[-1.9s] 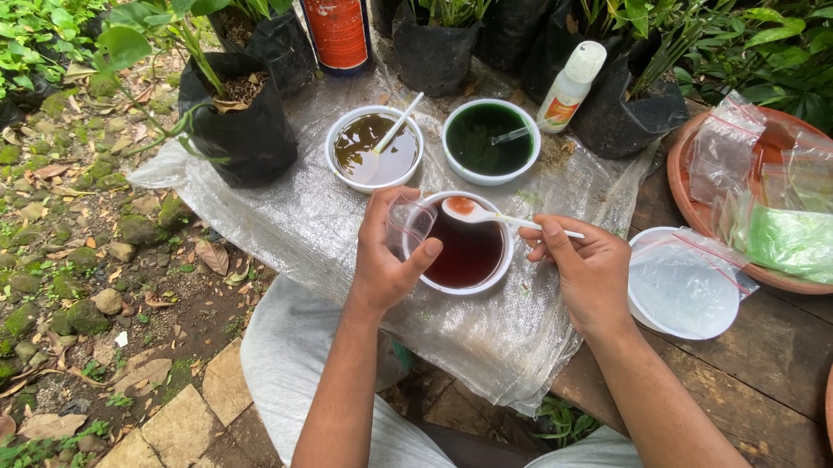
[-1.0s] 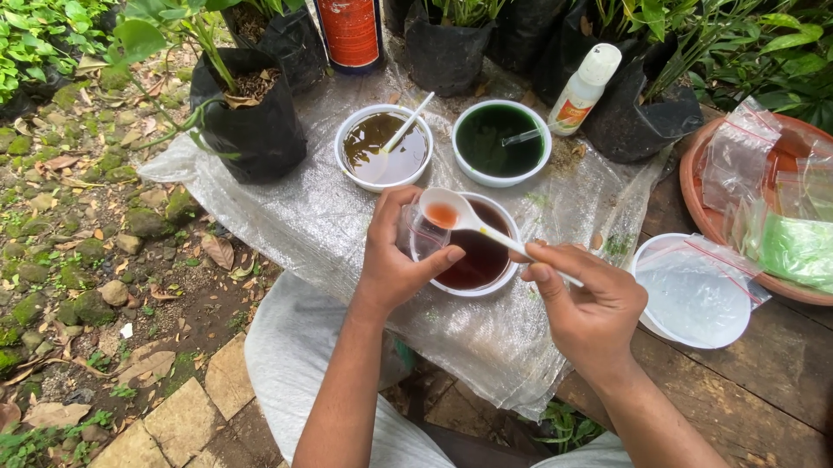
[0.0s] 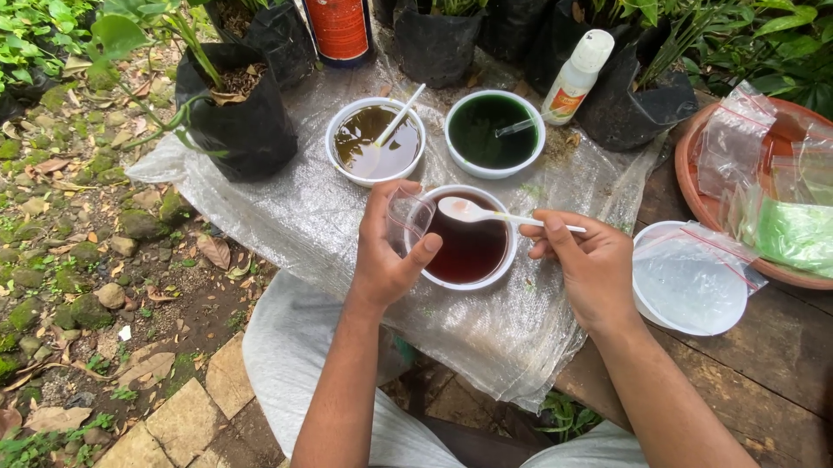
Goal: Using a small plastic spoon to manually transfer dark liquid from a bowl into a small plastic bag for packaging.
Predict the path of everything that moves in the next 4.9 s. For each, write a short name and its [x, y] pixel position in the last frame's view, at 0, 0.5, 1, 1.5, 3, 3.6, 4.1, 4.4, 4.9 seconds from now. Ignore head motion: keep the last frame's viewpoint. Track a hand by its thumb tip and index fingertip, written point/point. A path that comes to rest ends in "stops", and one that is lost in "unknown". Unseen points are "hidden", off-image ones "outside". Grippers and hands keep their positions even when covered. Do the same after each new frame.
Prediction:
left hand: [439, 236]/[418, 186] [437, 235]/[417, 186] [449, 242]/[422, 191] [454, 250]/[421, 195] [443, 238]/[422, 190] stops
right hand: [547, 214]/[537, 211] [544, 212]/[536, 210] [547, 216]/[539, 209] [559, 236]/[547, 220] [547, 216]/[536, 215] stops

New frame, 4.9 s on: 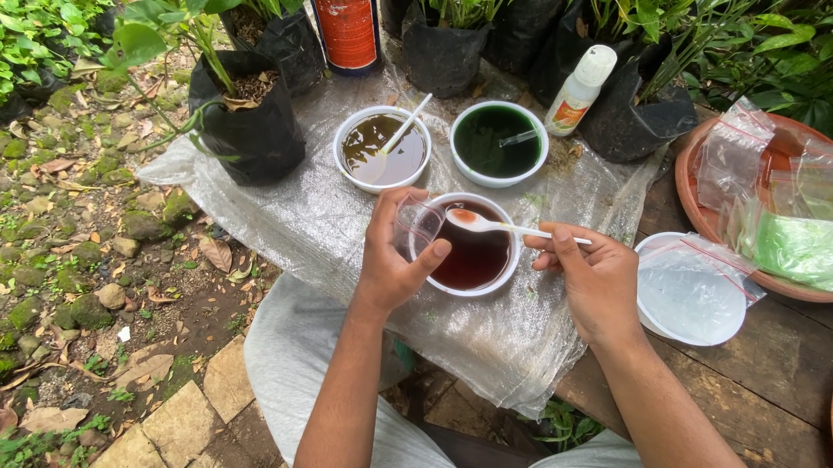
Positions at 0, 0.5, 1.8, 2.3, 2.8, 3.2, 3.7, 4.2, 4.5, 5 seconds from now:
white plastic spoon: [514, 229] [522, 219] [512, 228] [512, 226] [515, 226] [528, 226] [513, 213] [486, 228] [492, 226] [547, 217]
left hand: [451, 244]/[429, 198] [455, 249]/[428, 200] [451, 248]/[427, 198] [452, 246]/[428, 197] [453, 250]/[428, 205] [468, 267]/[430, 215] [476, 269]/[434, 220] [467, 259]/[435, 221] [465, 255]/[433, 213] [443, 230]/[417, 210]
right hand: [557, 225]/[543, 223] [566, 234]/[552, 223] [553, 227]/[539, 224] [553, 225]/[542, 222] [560, 225]/[545, 221] [575, 226]/[556, 221] [562, 203]/[544, 196] [516, 240]/[487, 219] [554, 243]/[518, 241] [616, 216]/[588, 211]

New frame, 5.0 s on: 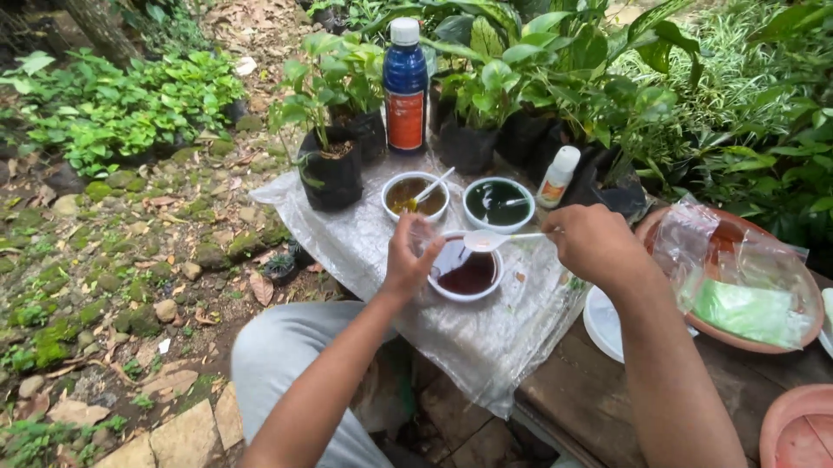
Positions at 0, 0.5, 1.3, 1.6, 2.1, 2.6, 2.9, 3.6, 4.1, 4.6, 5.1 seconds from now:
white plastic spoon: [515, 237] [498, 252] [495, 246] [492, 249] [487, 252] [493, 237] [491, 211] [492, 254] [489, 251] [485, 214] [465, 219]
small clear plastic bag: [422, 239] [438, 241] [428, 230] [431, 230] [433, 233] [430, 233] [431, 230] [420, 225] stops
left hand: [446, 236]/[431, 227] [466, 240]/[447, 223] [448, 239]/[432, 226] [450, 244]/[430, 220] [449, 259]/[436, 226] [446, 249]/[436, 230] [448, 245]/[435, 227] [438, 235]/[427, 223] [440, 243]/[429, 222] stops
right hand: [558, 236]/[545, 236] [534, 251]/[526, 249] [527, 249]/[527, 253] [523, 249]/[523, 255] [522, 248]/[519, 256] [531, 235]/[524, 243] [528, 218]/[518, 213] [530, 249]/[523, 254] [524, 247]/[521, 251] [524, 225]/[513, 219] [495, 229]/[490, 227]

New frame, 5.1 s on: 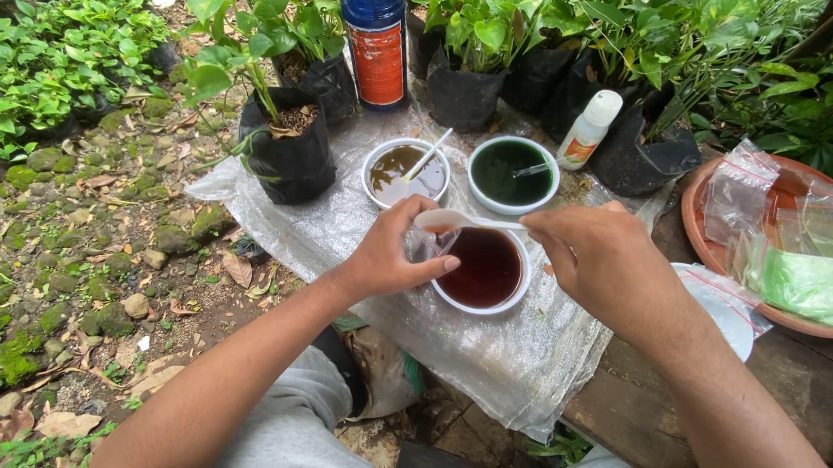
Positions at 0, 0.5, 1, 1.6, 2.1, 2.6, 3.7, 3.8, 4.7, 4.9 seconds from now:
white plastic spoon: [484, 222] [520, 204] [507, 252] [506, 242] [508, 241] [508, 218] [492, 206] [505, 205] [507, 236] [512, 233]
left hand: [458, 260]/[444, 228] [449, 257]/[437, 230] [449, 262]/[433, 227] [448, 264]/[433, 229] [450, 265]/[434, 228] [449, 261]/[436, 229] [444, 256]/[435, 226] [442, 253]/[434, 226] [451, 263]/[436, 228] [452, 267]/[436, 229]
right hand: [530, 236]/[519, 231] [580, 219]/[563, 213] [555, 249]/[548, 254] [557, 241]/[546, 242] [561, 239]/[550, 240] [562, 222]/[551, 225] [543, 227]/[536, 222] [559, 221]/[549, 214] [558, 244]/[546, 238] [567, 241]/[553, 236]

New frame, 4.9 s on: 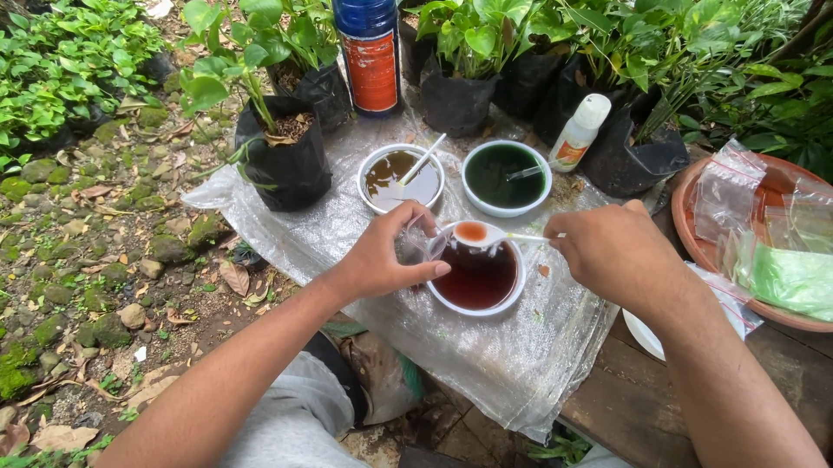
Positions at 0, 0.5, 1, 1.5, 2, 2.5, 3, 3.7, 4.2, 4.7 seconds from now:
white plastic spoon: [506, 235] [504, 249] [508, 250] [514, 228] [498, 214] [483, 232] [518, 245] [509, 244] [510, 229] [482, 227]
right hand: [561, 243]/[547, 238] [558, 249]/[554, 259] [554, 250]/[554, 260] [572, 228]/[561, 242] [556, 229]/[539, 220] [528, 242]/[518, 238] [570, 238]/[564, 247] [559, 237]/[550, 239] [563, 228]/[554, 236] [529, 246]/[519, 232]

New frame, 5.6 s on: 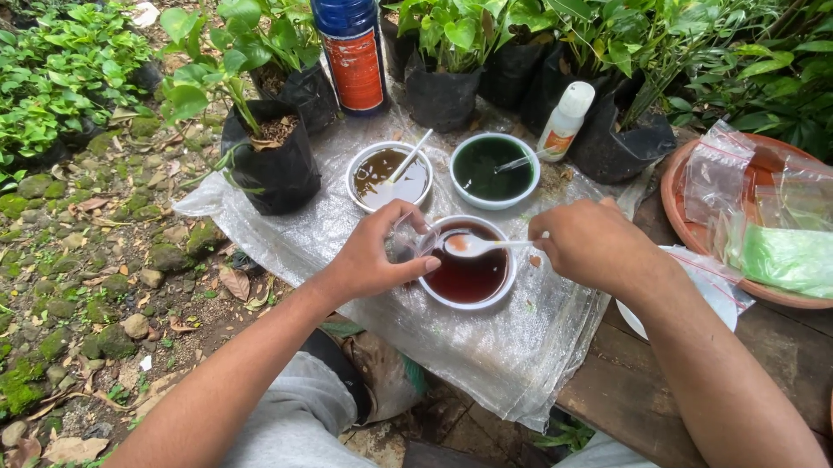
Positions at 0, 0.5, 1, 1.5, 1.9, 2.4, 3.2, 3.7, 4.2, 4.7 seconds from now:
white plastic spoon: [495, 244] [497, 223] [474, 214] [465, 223] [500, 231] [492, 240] [483, 208] [465, 224] [496, 225] [492, 247]
right hand: [538, 243]/[534, 243] [549, 228]/[541, 227] [523, 230]/[515, 220] [511, 237]/[503, 228] [552, 226]/[548, 236] [537, 241]/[533, 242] [533, 223]/[524, 215] [509, 240]/[504, 227] [552, 219]/[547, 229] [536, 240]/[533, 241]

